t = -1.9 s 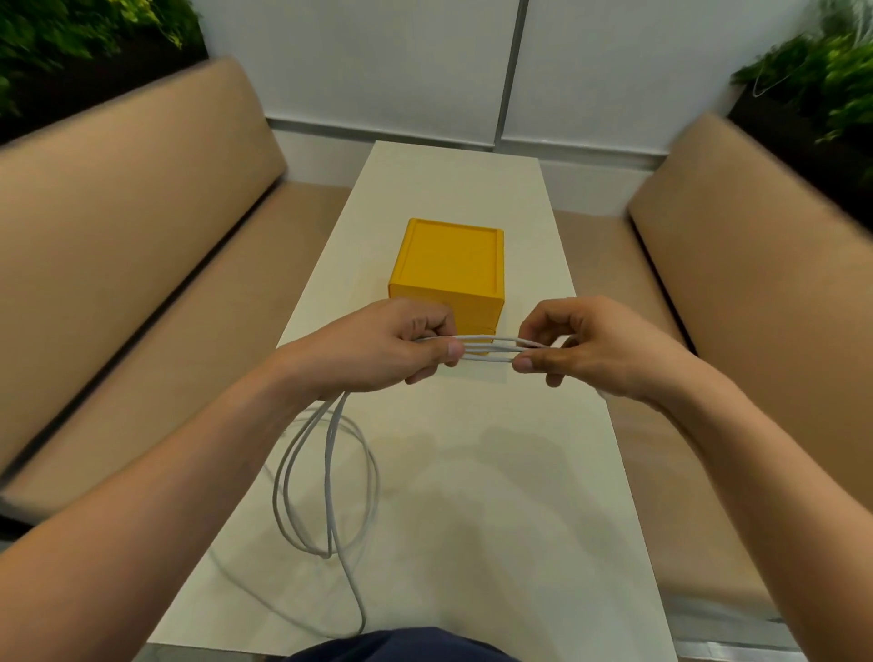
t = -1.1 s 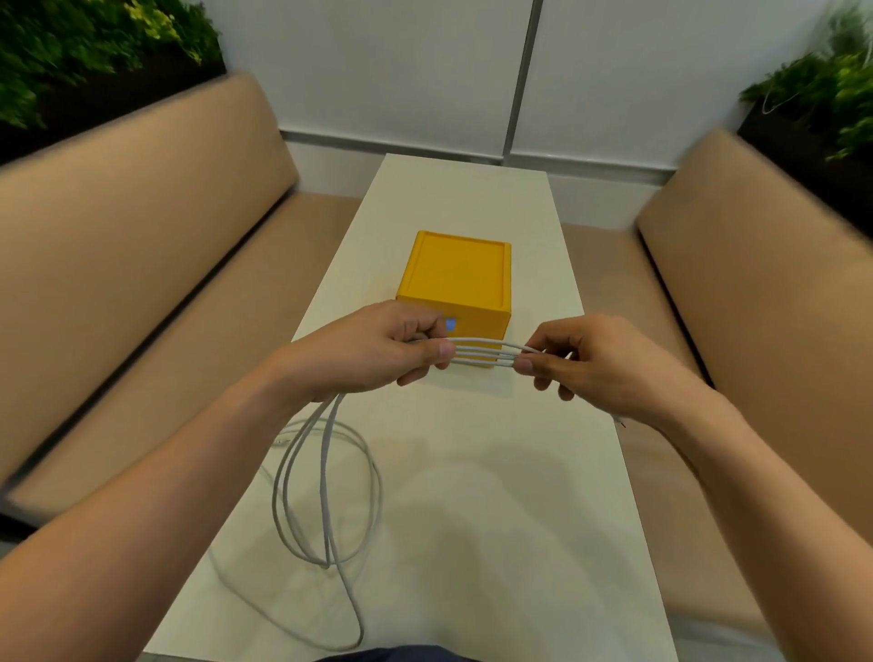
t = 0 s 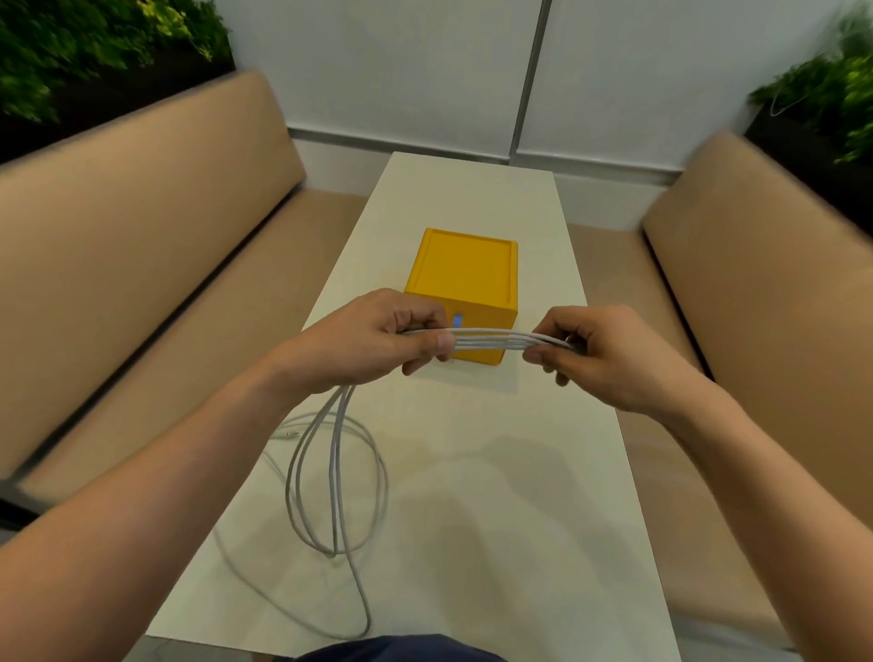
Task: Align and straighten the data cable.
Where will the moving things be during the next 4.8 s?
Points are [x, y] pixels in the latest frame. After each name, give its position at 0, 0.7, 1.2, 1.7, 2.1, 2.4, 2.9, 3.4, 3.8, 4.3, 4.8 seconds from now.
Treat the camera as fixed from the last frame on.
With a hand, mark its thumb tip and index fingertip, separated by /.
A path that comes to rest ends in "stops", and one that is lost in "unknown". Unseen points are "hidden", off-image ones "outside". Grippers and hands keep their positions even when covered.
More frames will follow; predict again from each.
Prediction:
bundle of white data cables: [472, 338] [479, 356] [489, 357] [474, 347] [483, 345] [505, 344] [500, 338] [492, 329] [487, 342] [488, 342] [494, 351]
left hand: [447, 341]/[438, 362] [454, 360]/[440, 385] [465, 352]/[445, 376] [451, 341]/[432, 369] [472, 347]/[473, 332] [503, 346]/[492, 367] [486, 334]/[470, 362] [475, 324]/[463, 352] [474, 329]/[457, 354] [472, 341]/[460, 363] [486, 353]/[461, 367]
right hand: [530, 352]/[536, 359] [545, 335]/[555, 365] [543, 349]/[553, 377] [528, 342]/[548, 371] [518, 337]/[532, 368] [527, 338]/[534, 369] [534, 348]/[527, 367] [531, 339]/[537, 352] [516, 352]/[537, 369] [517, 353]/[509, 356] [511, 374]/[523, 363]

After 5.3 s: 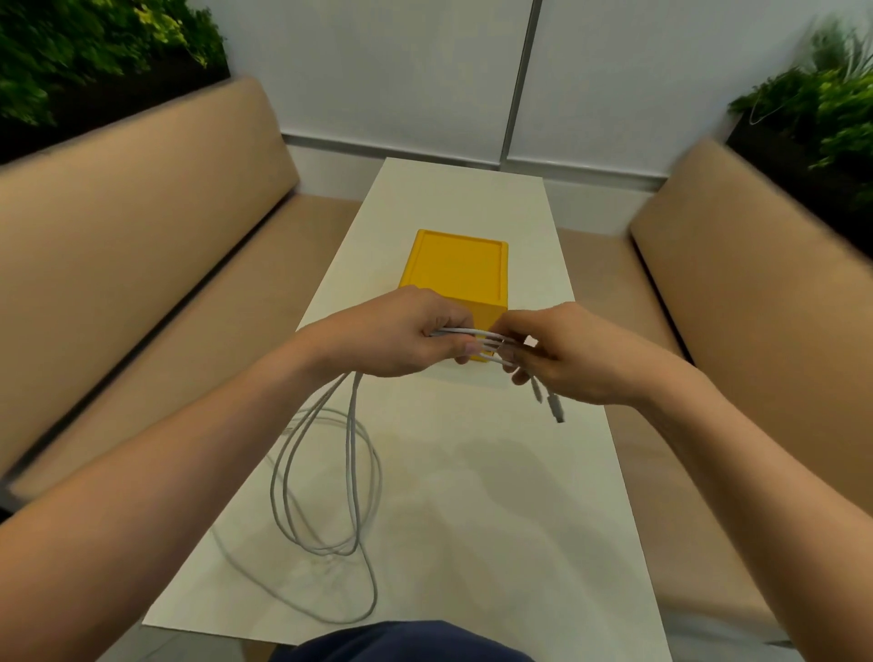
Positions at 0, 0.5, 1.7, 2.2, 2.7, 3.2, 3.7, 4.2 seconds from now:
bundle of white data cables: [484, 338] [469, 320] [480, 348] [490, 339] [496, 329] [497, 330] [495, 322] [490, 333]
left hand: [475, 342]/[456, 358] [460, 318]/[446, 344] [459, 345]/[441, 375] [497, 345]/[494, 369] [483, 324]/[488, 355] [484, 328]/[485, 356] [488, 320]/[487, 345] [479, 332]/[479, 355]
right hand: [502, 346]/[494, 349] [489, 339]/[482, 350] [523, 337]/[540, 365] [497, 337]/[502, 357] [543, 331]/[532, 310] [523, 344]/[522, 304] [540, 339]/[539, 287] [535, 357]/[533, 304]

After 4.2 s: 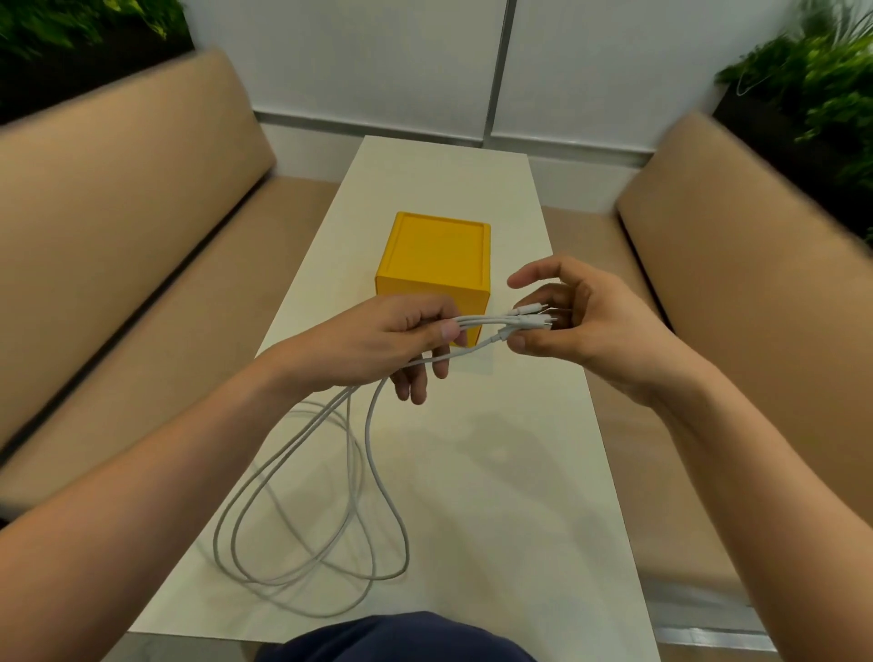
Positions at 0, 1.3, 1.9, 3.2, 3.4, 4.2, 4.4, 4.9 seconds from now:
bundle of white data cables: [467, 324] [462, 328] [474, 325] [490, 343] [481, 341] [482, 346] [478, 350] [474, 343]
left hand: [455, 323]/[456, 346] [451, 330]/[441, 347] [465, 321]/[458, 339] [474, 350]/[459, 380] [463, 346]/[449, 374] stops
right hand: [514, 348]/[511, 291] [484, 347]/[475, 339] [491, 328]/[494, 354] [525, 283]/[551, 330] [524, 281]/[553, 327] [508, 297]/[540, 344] [490, 271]/[495, 327] [492, 283]/[529, 339]

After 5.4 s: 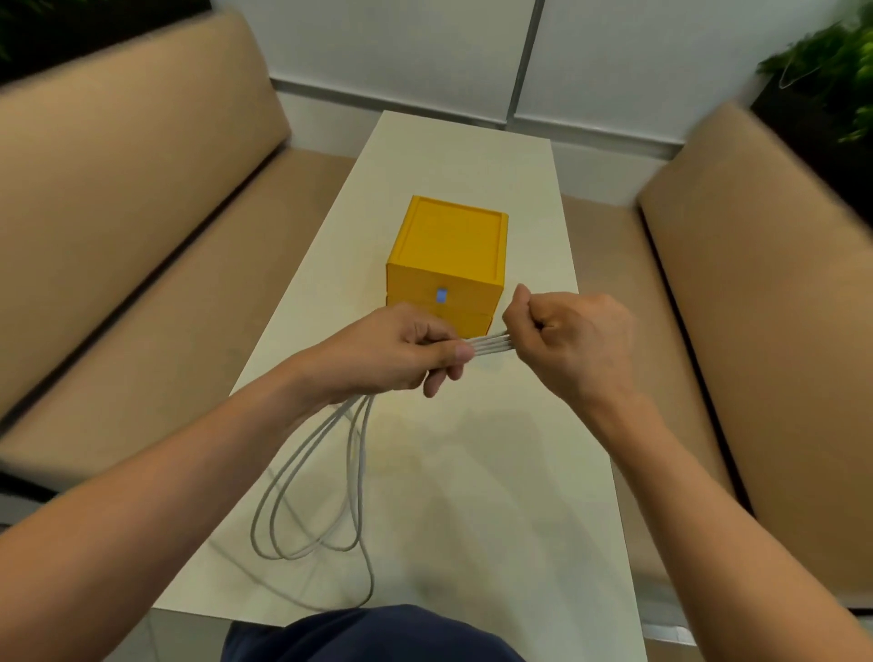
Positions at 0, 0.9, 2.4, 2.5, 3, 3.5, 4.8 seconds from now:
bundle of white data cables: [486, 345] [479, 347] [457, 343] [456, 342] [466, 349] [459, 351] [460, 345]
left hand: [474, 347]/[457, 379] [466, 350]/[461, 371] [436, 349]/[422, 353] [435, 350]/[421, 354] [445, 349]/[430, 362] [447, 355]/[422, 377] [429, 345]/[426, 366]
right hand: [523, 284]/[548, 337] [508, 282]/[508, 319] [494, 334]/[502, 357] [497, 332]/[502, 354] [502, 338]/[498, 364] [476, 343]/[485, 365] [499, 336]/[498, 354]

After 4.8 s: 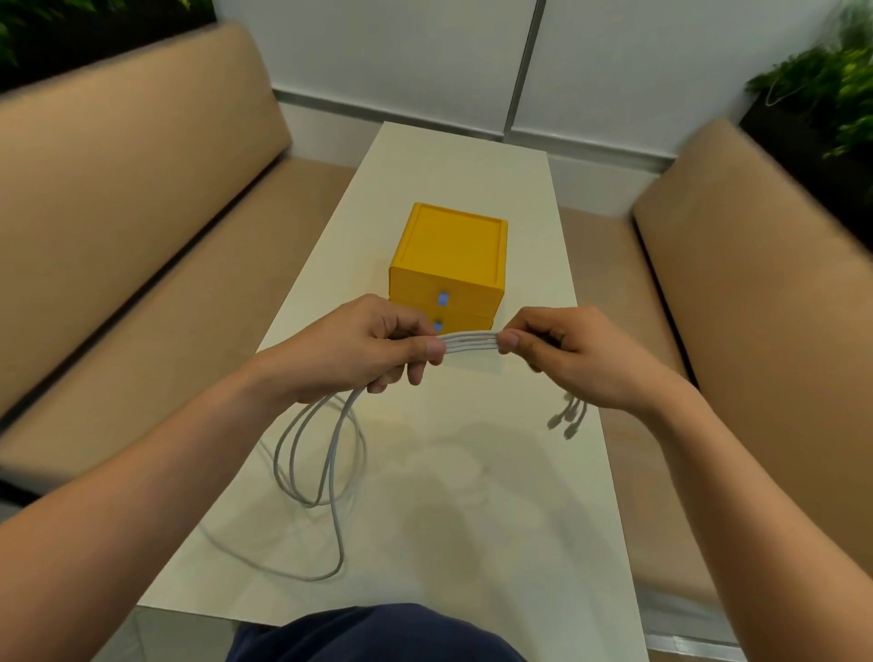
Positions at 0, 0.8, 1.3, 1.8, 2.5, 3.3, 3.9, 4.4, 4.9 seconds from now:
bundle of white data cables: [467, 341] [464, 328] [475, 340] [470, 350] [474, 348] [478, 333] [484, 329] [480, 331] [492, 352]
left hand: [436, 342]/[433, 362] [446, 334]/[446, 346] [462, 340]/[457, 361] [445, 342]/[449, 362] [451, 341]/[452, 361] [475, 331]/[468, 349] [465, 327]/[461, 352] [456, 336]/[463, 356] [467, 356]/[468, 386]
right hand: [504, 333]/[503, 351] [497, 327]/[506, 351] [494, 324]/[506, 347] [497, 347]/[484, 357] [497, 346]/[467, 331] [485, 331]/[498, 365] [497, 326]/[516, 364] [506, 320]/[523, 356] [539, 280]/[581, 332]

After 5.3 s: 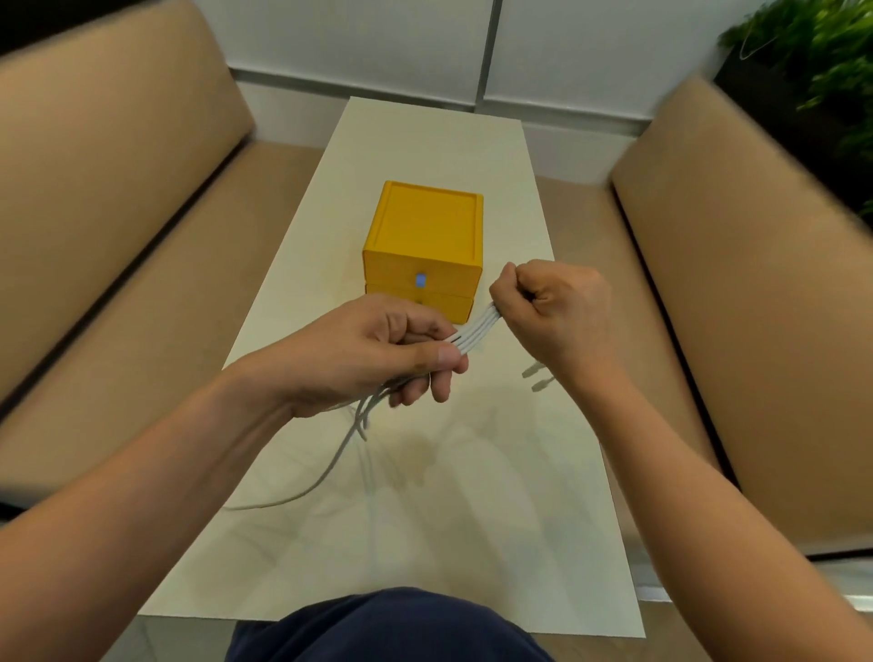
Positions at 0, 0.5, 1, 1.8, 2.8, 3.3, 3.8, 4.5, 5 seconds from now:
bundle of white data cables: [472, 330] [468, 341] [462, 336] [462, 336] [457, 319] [453, 329] [427, 332] [434, 336] [453, 326]
left hand: [453, 354]/[451, 375] [447, 356]/[442, 390] [432, 349]/[431, 381] [451, 345]/[441, 366] [438, 326]/[437, 361] [430, 336]/[424, 361] [417, 338]/[409, 356] [422, 341]/[420, 354] [440, 326]/[434, 350]
right hand: [510, 261]/[532, 309] [503, 270]/[515, 315] [478, 274]/[498, 321] [456, 281]/[496, 340] [483, 261]/[506, 310] [472, 280]/[494, 327] [440, 327]/[440, 349] [450, 316]/[468, 355] [466, 319]/[493, 347]

